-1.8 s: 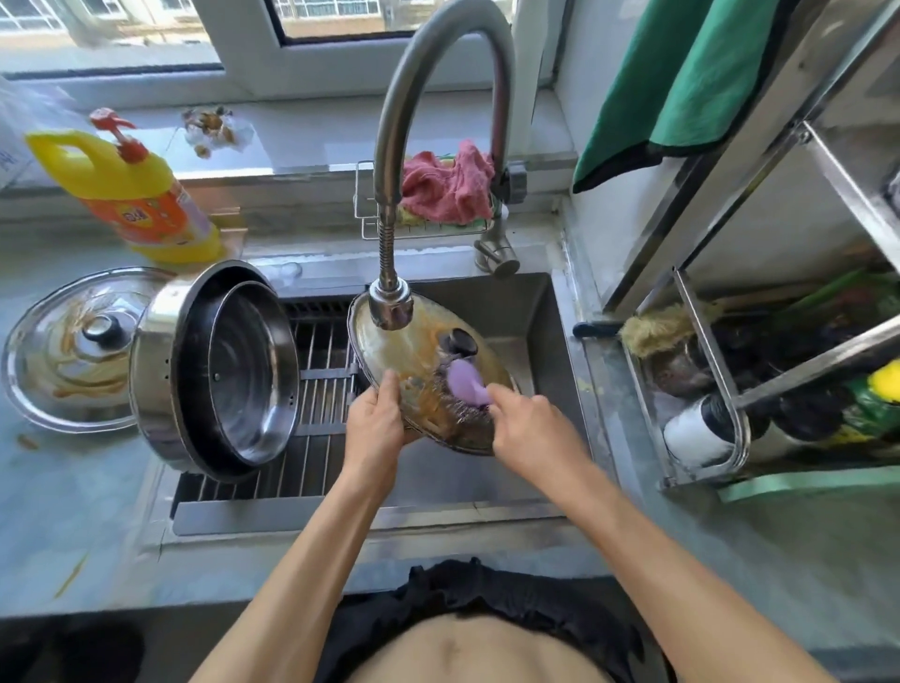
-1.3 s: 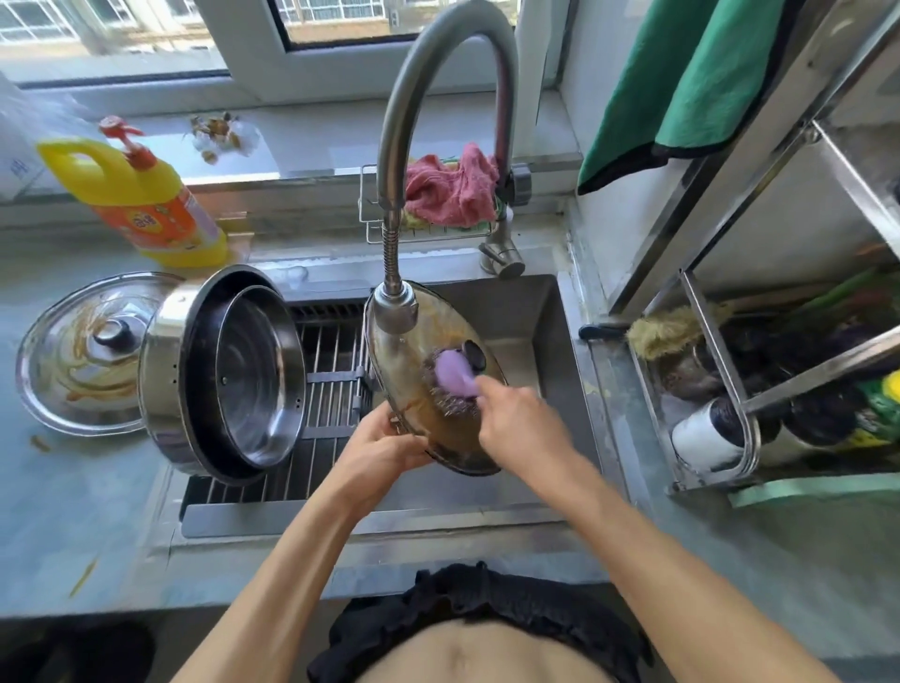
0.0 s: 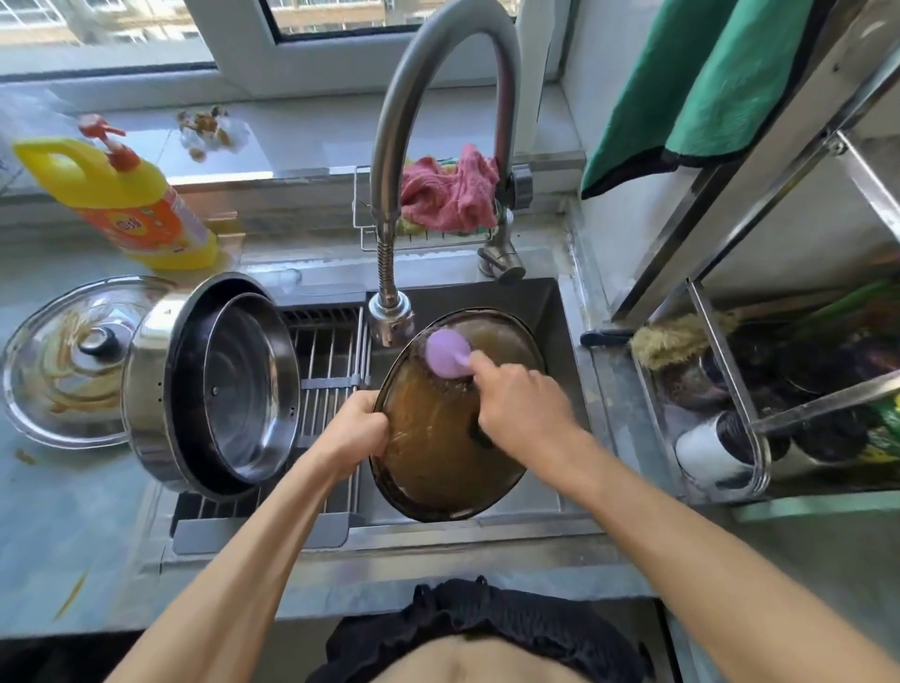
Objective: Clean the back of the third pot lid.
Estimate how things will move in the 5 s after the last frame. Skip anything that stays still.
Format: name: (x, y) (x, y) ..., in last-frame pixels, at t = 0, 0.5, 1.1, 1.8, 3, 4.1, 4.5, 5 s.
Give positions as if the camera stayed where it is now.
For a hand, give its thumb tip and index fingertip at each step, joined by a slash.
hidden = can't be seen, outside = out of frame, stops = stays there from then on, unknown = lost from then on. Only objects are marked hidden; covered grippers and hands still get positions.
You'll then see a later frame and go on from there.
steel pot lid with black knob: (458, 415) (453, 407) (460, 409) (407, 383) (401, 377) (420, 386) (416, 389) (410, 386)
purple-handled steel wool brush: (449, 356) (494, 339) (423, 369) (501, 398) (483, 403) (465, 362) (450, 369) (457, 359)
left hand: (375, 437)/(393, 432) (359, 446)/(368, 425) (362, 445)/(376, 430) (353, 457)/(361, 429) (359, 456)/(364, 413) (372, 463)/(363, 436) stops
right hand: (488, 375)/(465, 350) (526, 359)/(509, 337) (462, 384)/(441, 367) (526, 416)/(515, 420) (508, 422)/(502, 422) (499, 368)/(493, 376) (486, 386)/(471, 373) (487, 377)/(475, 369)

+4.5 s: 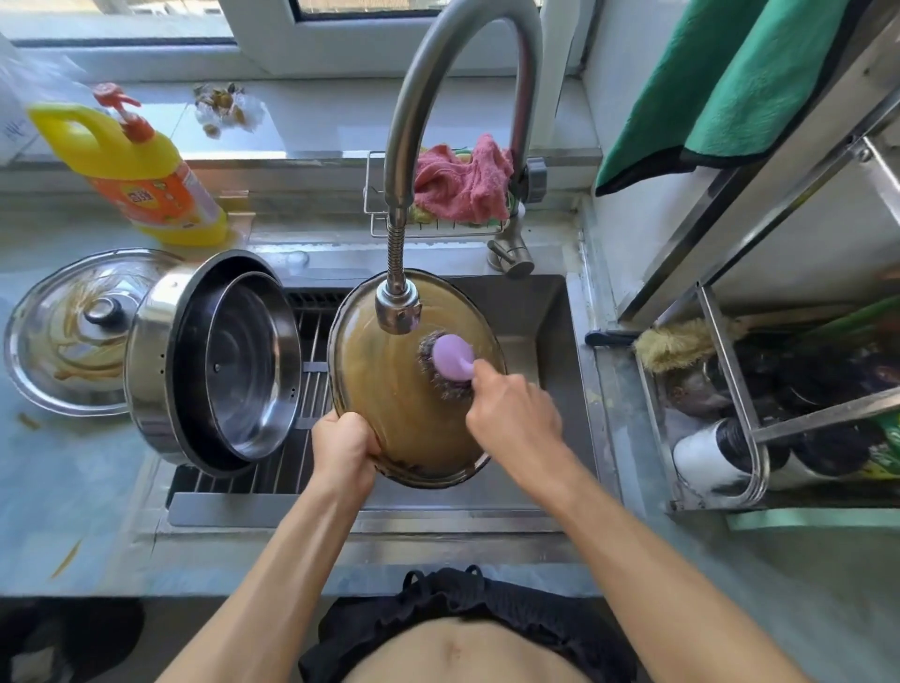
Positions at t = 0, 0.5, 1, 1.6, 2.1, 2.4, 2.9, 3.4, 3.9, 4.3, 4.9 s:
steel pot lid with black knob: (418, 379) (412, 375) (422, 394) (451, 387) (477, 411) (469, 414) (444, 370) (392, 349) (391, 349) (414, 353) (413, 349)
purple-handled steel wool brush: (453, 360) (461, 351) (453, 356) (537, 360) (609, 398) (604, 410) (531, 397) (437, 400) (419, 408) (492, 403) (417, 422)
left hand: (373, 444)/(362, 426) (370, 445)/(357, 421) (372, 460)/(359, 439) (406, 428)/(421, 434) (398, 446)/(420, 407) (374, 421)/(353, 424) (382, 413)/(384, 395) (342, 400)/(350, 380) (344, 402)/(353, 386) (361, 409)/(370, 394) (353, 391)/(362, 380)
right hand: (488, 380)/(474, 366) (490, 371)/(478, 362) (487, 373)/(477, 367) (546, 374)/(538, 399) (555, 428)/(572, 435) (544, 444)/(561, 447) (539, 453)/(539, 470) (454, 432)/(451, 418) (450, 434)/(455, 435) (507, 423)/(511, 430) (467, 438)/(471, 443)

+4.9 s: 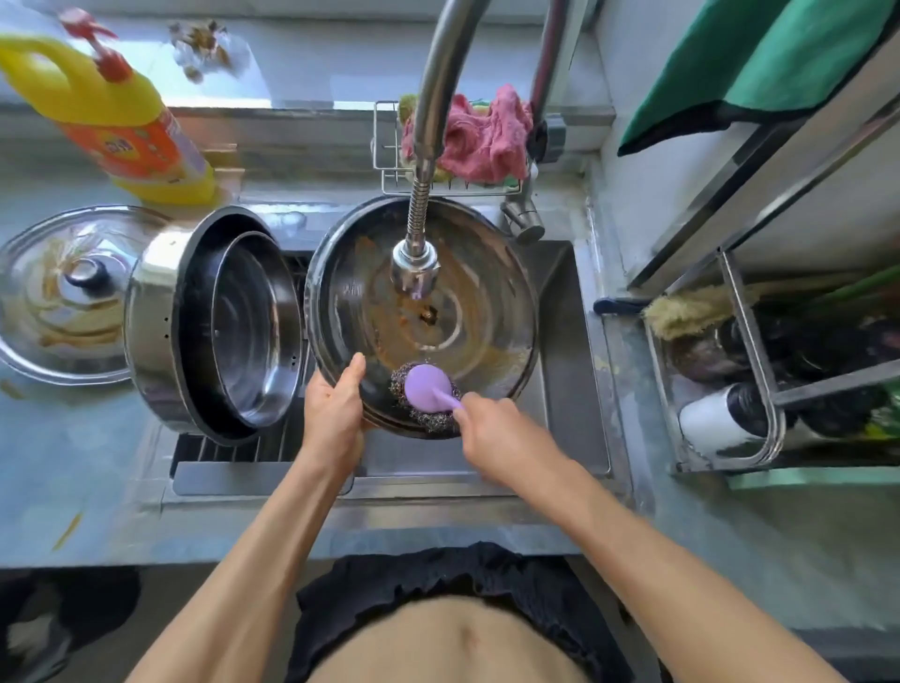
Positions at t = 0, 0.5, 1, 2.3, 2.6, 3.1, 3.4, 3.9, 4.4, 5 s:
steel pot lid with black knob: (423, 315) (406, 328) (402, 320) (411, 344) (428, 344) (450, 360) (456, 372) (449, 393) (449, 392) (427, 383)
purple-handled steel wool brush: (429, 390) (423, 389) (437, 386) (485, 348) (448, 351) (452, 334) (433, 318) (452, 311) (489, 310) (463, 354)
left hand: (362, 359)/(372, 348) (343, 364)/(352, 351) (346, 367)/(352, 356) (347, 355)/(366, 360) (360, 346)/(386, 364) (387, 347)/(410, 370) (385, 356)/(405, 370) (378, 384)/(390, 384) (384, 373)/(382, 378) (357, 381)/(369, 378)
right hand: (481, 405)/(483, 410) (470, 409)/(467, 411) (473, 407)/(476, 409) (508, 374)/(509, 376) (470, 374)/(467, 382) (468, 355)/(472, 366) (452, 336)/(452, 333) (470, 335)/(473, 337) (502, 337)/(505, 333) (495, 378)/(497, 375)

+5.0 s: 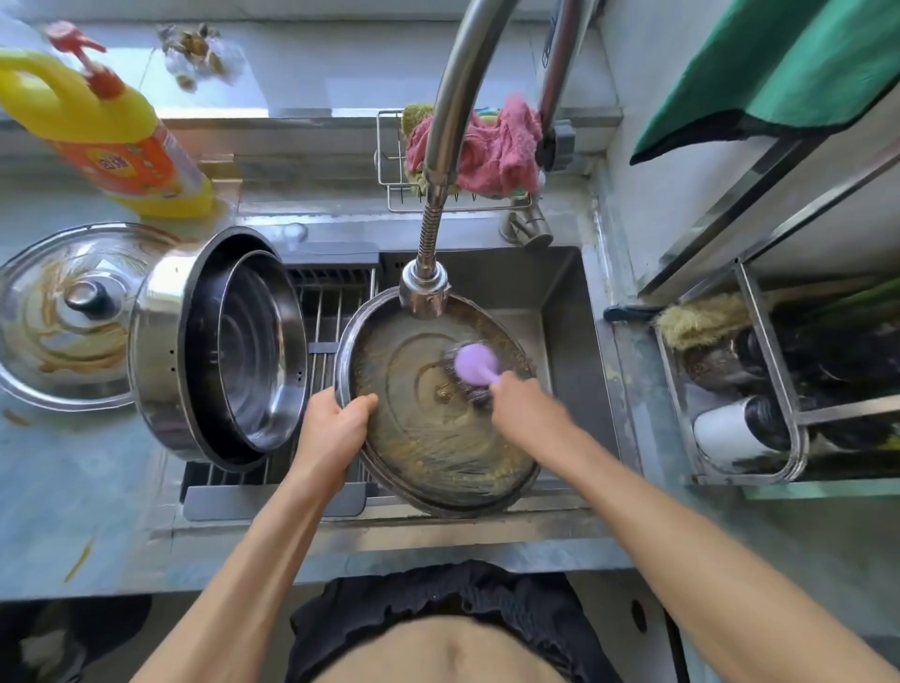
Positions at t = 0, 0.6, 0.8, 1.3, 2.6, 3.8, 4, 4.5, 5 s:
steel pot lid with black knob: (440, 400) (462, 386) (456, 386) (450, 384) (431, 343) (448, 355) (416, 333) (420, 350) (410, 341)
purple-handled steel wool brush: (475, 366) (406, 327) (391, 359) (485, 319) (518, 330) (500, 281) (477, 374) (453, 389) (487, 403)
left hand: (370, 399)/(382, 397) (380, 388)/(392, 385) (376, 376)/(394, 384) (382, 358)/(392, 368) (362, 339)/(376, 334) (369, 352)/(380, 347) (353, 342)/(364, 338) (359, 356)/(365, 348) (345, 363)/(347, 356)
right hand: (509, 391)/(509, 386) (451, 347)/(438, 341) (440, 375)/(438, 375) (508, 344)/(514, 343) (544, 343)/(552, 350) (523, 303)/(531, 307) (506, 389)/(506, 389) (483, 410)/(485, 416) (520, 427)/(519, 426)

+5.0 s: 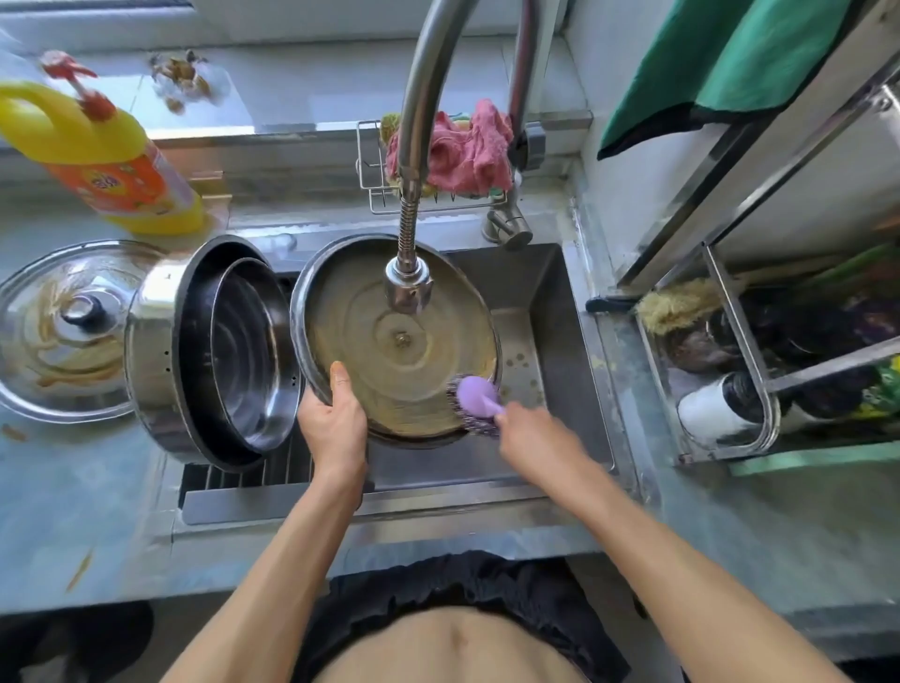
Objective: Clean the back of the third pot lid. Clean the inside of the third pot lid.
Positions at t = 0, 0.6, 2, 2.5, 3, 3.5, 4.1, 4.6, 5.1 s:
steel pot lid with black knob: (397, 339) (443, 373) (431, 355) (438, 343) (424, 355) (461, 349) (485, 372) (456, 352) (446, 366)
purple-handled steel wool brush: (477, 399) (540, 365) (621, 346) stops
left hand: (335, 362)/(336, 357) (381, 378)/(389, 380) (375, 321)/(385, 333) (373, 313)/(384, 323) (360, 353)/(370, 355) (392, 376)/(393, 373) (421, 394)/(407, 383) (425, 357)/(433, 370) (372, 371)/(387, 365)
right hand: (507, 416)/(507, 417) (561, 401)/(562, 410) (520, 288)/(525, 283) (492, 223)/(491, 227) (522, 357)/(541, 350) (540, 379)/(557, 366) (560, 358)/(563, 351) (502, 279)/(497, 309) (464, 353)/(479, 339)

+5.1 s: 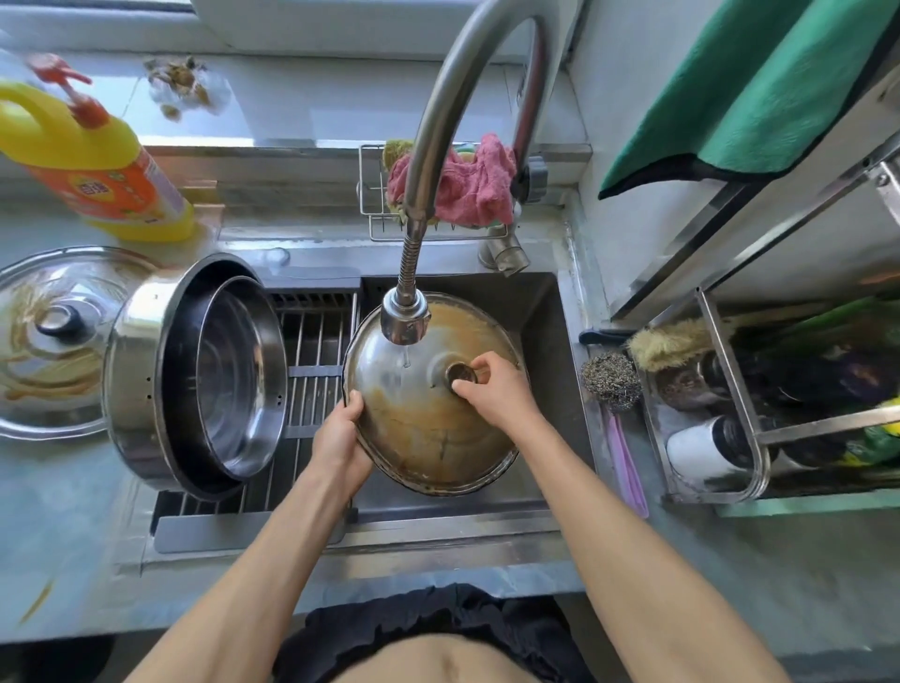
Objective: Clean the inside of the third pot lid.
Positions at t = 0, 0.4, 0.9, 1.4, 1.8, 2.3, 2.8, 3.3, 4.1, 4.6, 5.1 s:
steel pot lid with black knob: (437, 393) (415, 393) (382, 386) (410, 379) (412, 380) (406, 388) (432, 393) (454, 382) (400, 378) (431, 393) (443, 402)
metal faucet lever: (509, 231) (509, 231) (509, 231) (512, 235) (538, 256) stops
left hand: (361, 396)/(376, 389) (340, 415)/(352, 400) (321, 399)/(330, 386) (345, 378)/(356, 372) (350, 379)/(359, 374) (340, 389)/(351, 384) (369, 415)/(383, 404) (373, 406)/(385, 399) (314, 374)/(333, 373) (360, 397)/(380, 392) (381, 397)/(402, 398)
right hand: (456, 381)/(472, 367) (417, 387)/(441, 358) (449, 340)/(457, 335) (501, 262)/(508, 263) (539, 248)/(524, 266) (531, 266)/(517, 283) (445, 392)/(463, 385) (449, 378)/(475, 366) (446, 449)/(486, 387) (459, 423)/(471, 396) (524, 413)/(527, 416)

